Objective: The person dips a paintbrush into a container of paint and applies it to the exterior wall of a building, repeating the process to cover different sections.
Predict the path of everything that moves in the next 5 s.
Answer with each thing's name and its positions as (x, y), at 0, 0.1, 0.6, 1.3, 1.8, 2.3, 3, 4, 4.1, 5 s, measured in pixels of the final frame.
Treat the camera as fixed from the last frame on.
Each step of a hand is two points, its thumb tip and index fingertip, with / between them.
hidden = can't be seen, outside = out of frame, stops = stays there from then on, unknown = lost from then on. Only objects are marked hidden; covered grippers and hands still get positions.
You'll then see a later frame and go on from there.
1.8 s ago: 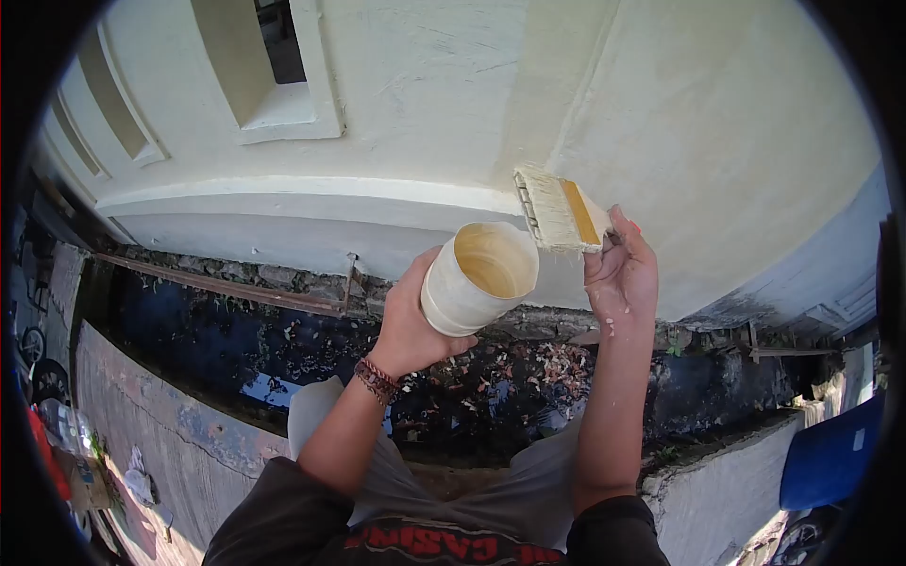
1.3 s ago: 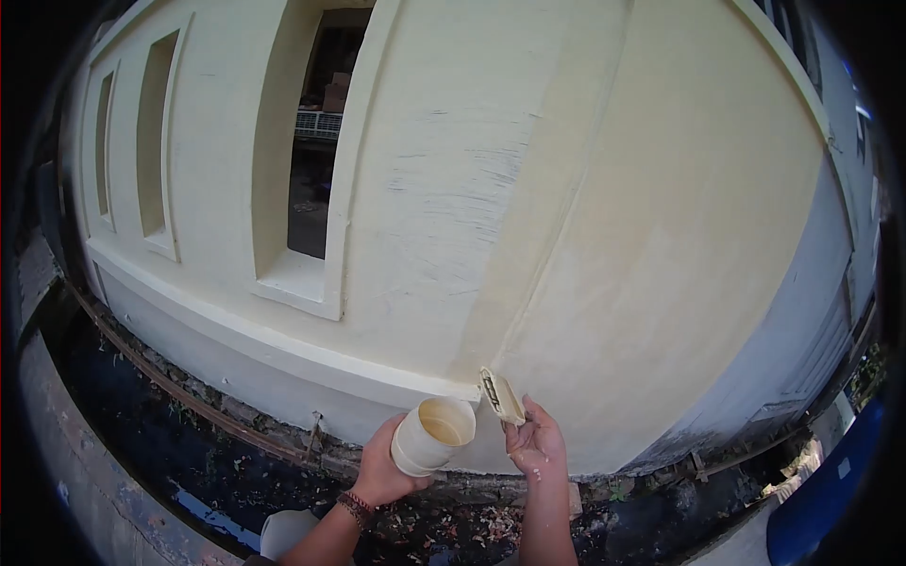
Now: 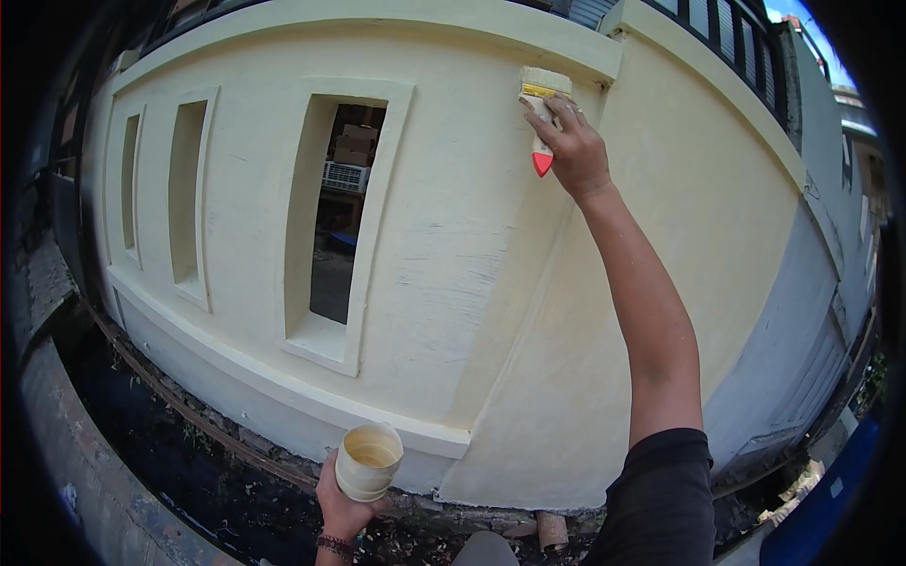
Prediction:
wooden paintbrush with red tip: (544, 117) (541, 113) (532, 108) (538, 112) (524, 82) (497, 96) (474, 86) (536, 110) (516, 177) (487, 293)
left hand: (386, 496)/(348, 453) (386, 497)/(347, 455) (395, 494)/(354, 453) (399, 498)/(356, 453) (392, 497)/(348, 453) (394, 498)/(348, 453) (391, 498)/(344, 452) (397, 496)/(354, 450) (398, 495)/(355, 450) (406, 491)/(361, 445)
right hand: (545, 128)/(530, 114) (540, 124)/(526, 108) (538, 119)/(522, 104) (543, 123)/(524, 108) (528, 94)/(510, 81) (504, 109)/(486, 97) (484, 95)/(465, 84) (540, 121)/(529, 111) (515, 194)/(511, 187) (492, 304)/(483, 301)

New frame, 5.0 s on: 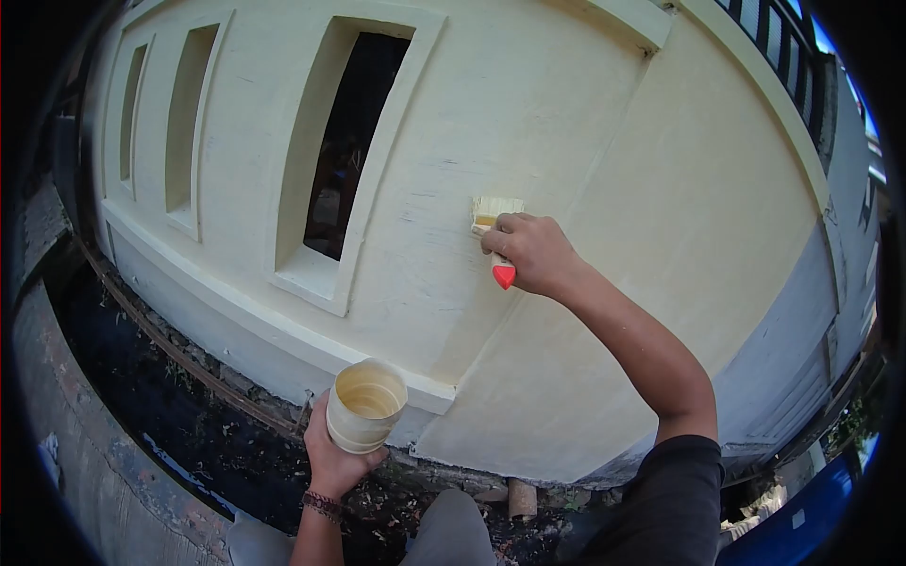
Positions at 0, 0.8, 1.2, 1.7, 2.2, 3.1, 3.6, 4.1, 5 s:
cream plastic paint cup: (367, 405) (360, 407) (363, 405) (357, 405) (349, 412) (337, 404) (352, 404) stops
wooden paintbrush with red tip: (498, 239) (451, 325) (487, 261) (523, 182) (577, 95) (539, 119) (580, 62) (566, 91) (536, 188)
left hand: (385, 448)/(343, 392) (383, 448)/(337, 393) (387, 449)/(341, 392) (383, 448)/(337, 393) (375, 454)/(327, 397) (365, 450)/(322, 396) (376, 447)/(333, 393) (379, 451)/(333, 390) (374, 448)/(341, 393)
right hand: (503, 252)/(493, 248) (457, 337)/(451, 334) (482, 279)/(481, 278) (527, 190)/(518, 187) (585, 92)/(578, 87) (537, 133)/(532, 128) (574, 81)/(564, 74) (568, 108)/(555, 99) (530, 209)/(514, 201)

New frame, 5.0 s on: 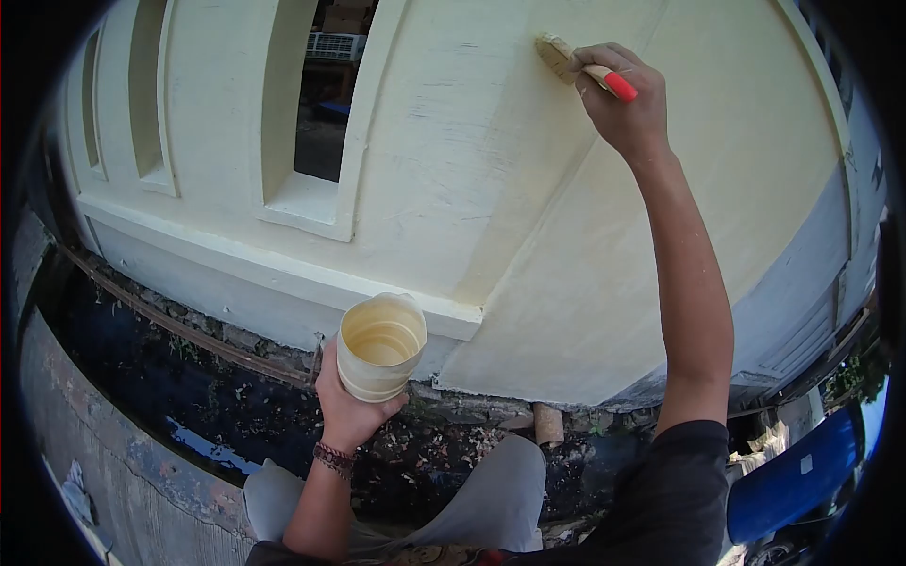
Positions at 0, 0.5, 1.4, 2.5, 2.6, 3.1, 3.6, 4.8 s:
cream plastic paint cup: (381, 347) (368, 346) (378, 328) (458, 381) (455, 381) (445, 382) (446, 391) (444, 366)
wooden paintbrush with red tip: (583, 68) (560, 111) (479, 307) (518, 366) (512, 369) (512, 378) (497, 400) (506, 354)
left hand: (406, 394)/(358, 332) (387, 391)/(349, 331) (386, 365)/(349, 310) (463, 387)/(441, 352) (460, 387)/(436, 352) (446, 385)/(418, 351) (449, 392)/(422, 355) (438, 400)/(430, 345)
right hand: (576, 91)/(558, 81) (559, 124)/(547, 109) (471, 319)/(473, 306) (486, 374)/(499, 361) (481, 376)/(493, 364) (489, 388)/(502, 365) (476, 410)/(485, 389) (490, 360)/(500, 345)

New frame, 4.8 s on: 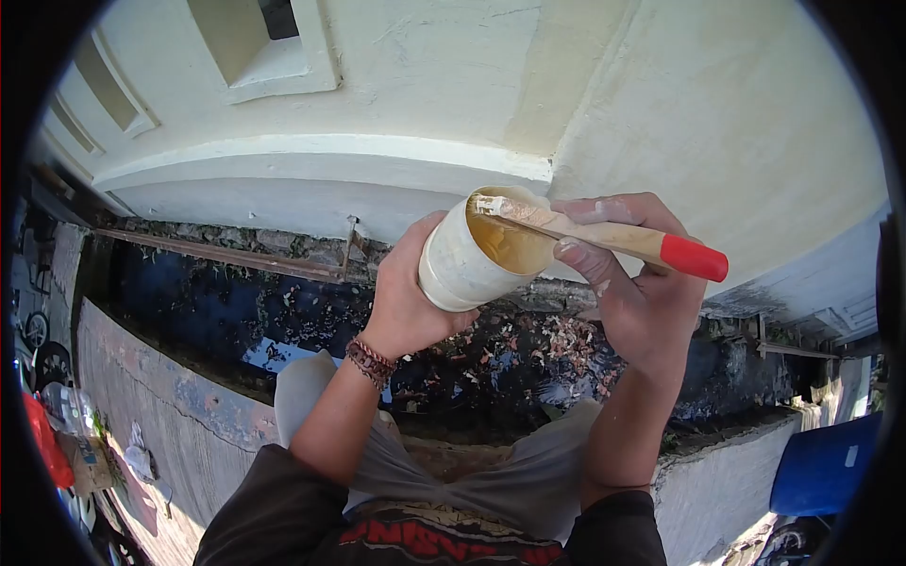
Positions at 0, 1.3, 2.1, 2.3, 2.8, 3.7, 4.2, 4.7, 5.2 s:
cream plastic paint cup: (484, 250) (473, 236) (392, 202) (375, 196) (360, 191) (313, 180) stops
wooden paintbrush with red tip: (587, 233) (566, 175) (486, 65) (490, 67) (491, 140) outside (501, 109) (488, 162) (490, 130)
left hand: (476, 306)/(457, 216) (474, 301)/(445, 206) (411, 270)/(356, 184) (396, 261)/(340, 179) (384, 259)/(329, 176) (355, 246)/(295, 186) unknown
right hand: (555, 246)/(575, 214) (608, 165)/(585, 167) (494, 92)/(461, 67) (513, 87)/(476, 62) (501, 163)/(479, 150) (527, 12)/outside (511, 135)/(475, 117) (496, 178)/(471, 160) (493, 141)/(480, 127)

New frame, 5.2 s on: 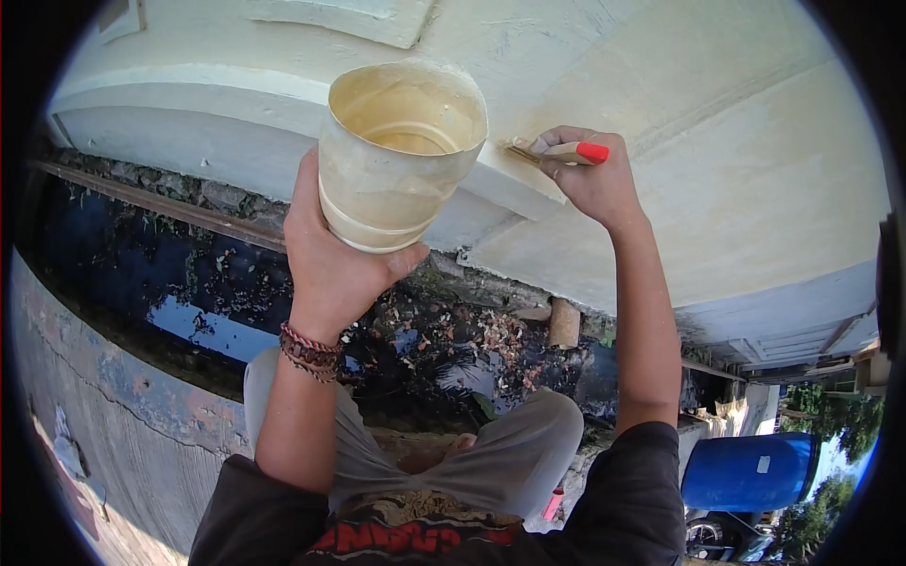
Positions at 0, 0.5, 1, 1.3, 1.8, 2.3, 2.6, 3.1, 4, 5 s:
cream plastic paint cup: (399, 154) (394, 152) (397, 154) (395, 158) (389, 163) (411, 173) (407, 178) (401, 162) (378, 159) (381, 165)
wooden paintbrush with red tip: (552, 153) (549, 172) (580, 157) (596, 139) (572, 163) hidden hidden hidden hidden hidden
left hand: (424, 243)/(361, 151) (421, 241)/(356, 149) (421, 244)/(353, 150) (423, 247)/(354, 149) (427, 256)/(357, 145) (440, 264)/(373, 146) (439, 268)/(373, 154) (436, 254)/(364, 147) (423, 252)/(346, 144) (433, 264)/(345, 151)
right hand: (551, 164)/(544, 147) (553, 173)/(546, 158) (567, 165)/(561, 148) (591, 145)/(589, 127) (593, 164)/(577, 151) unknown

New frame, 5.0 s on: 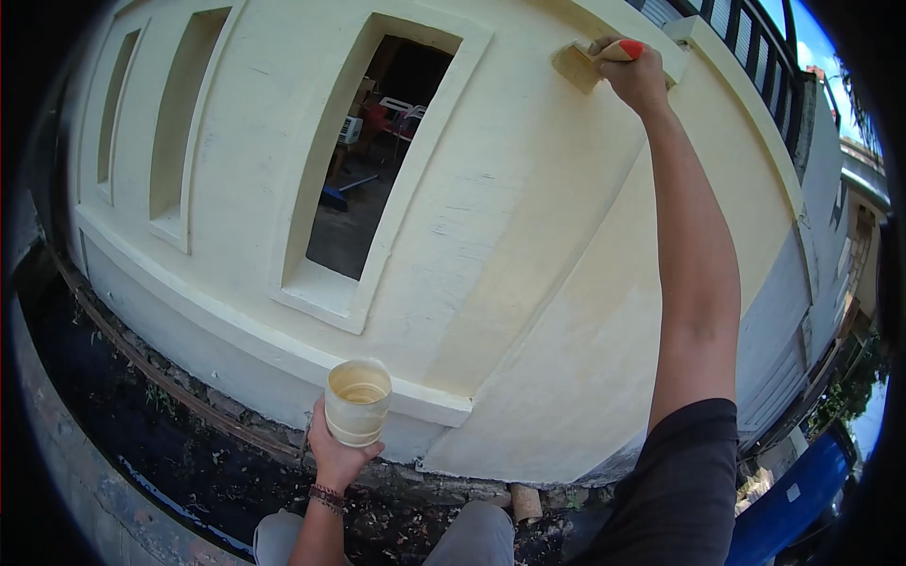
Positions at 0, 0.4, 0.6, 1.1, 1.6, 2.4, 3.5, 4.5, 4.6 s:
wooden paintbrush with red tip: (596, 61) (525, 195) (598, 62) (559, 138) (546, 189) (580, 183) (527, 296) (436, 415) (455, 380)
right hand: (597, 68)/(587, 59) (541, 187)/(532, 181) (597, 71)/(590, 60) (566, 141)/(559, 133) (558, 194)/(549, 190) (571, 200)/(564, 194) (519, 304)/(513, 304) (445, 418)/(437, 416) (460, 390)/(452, 387)

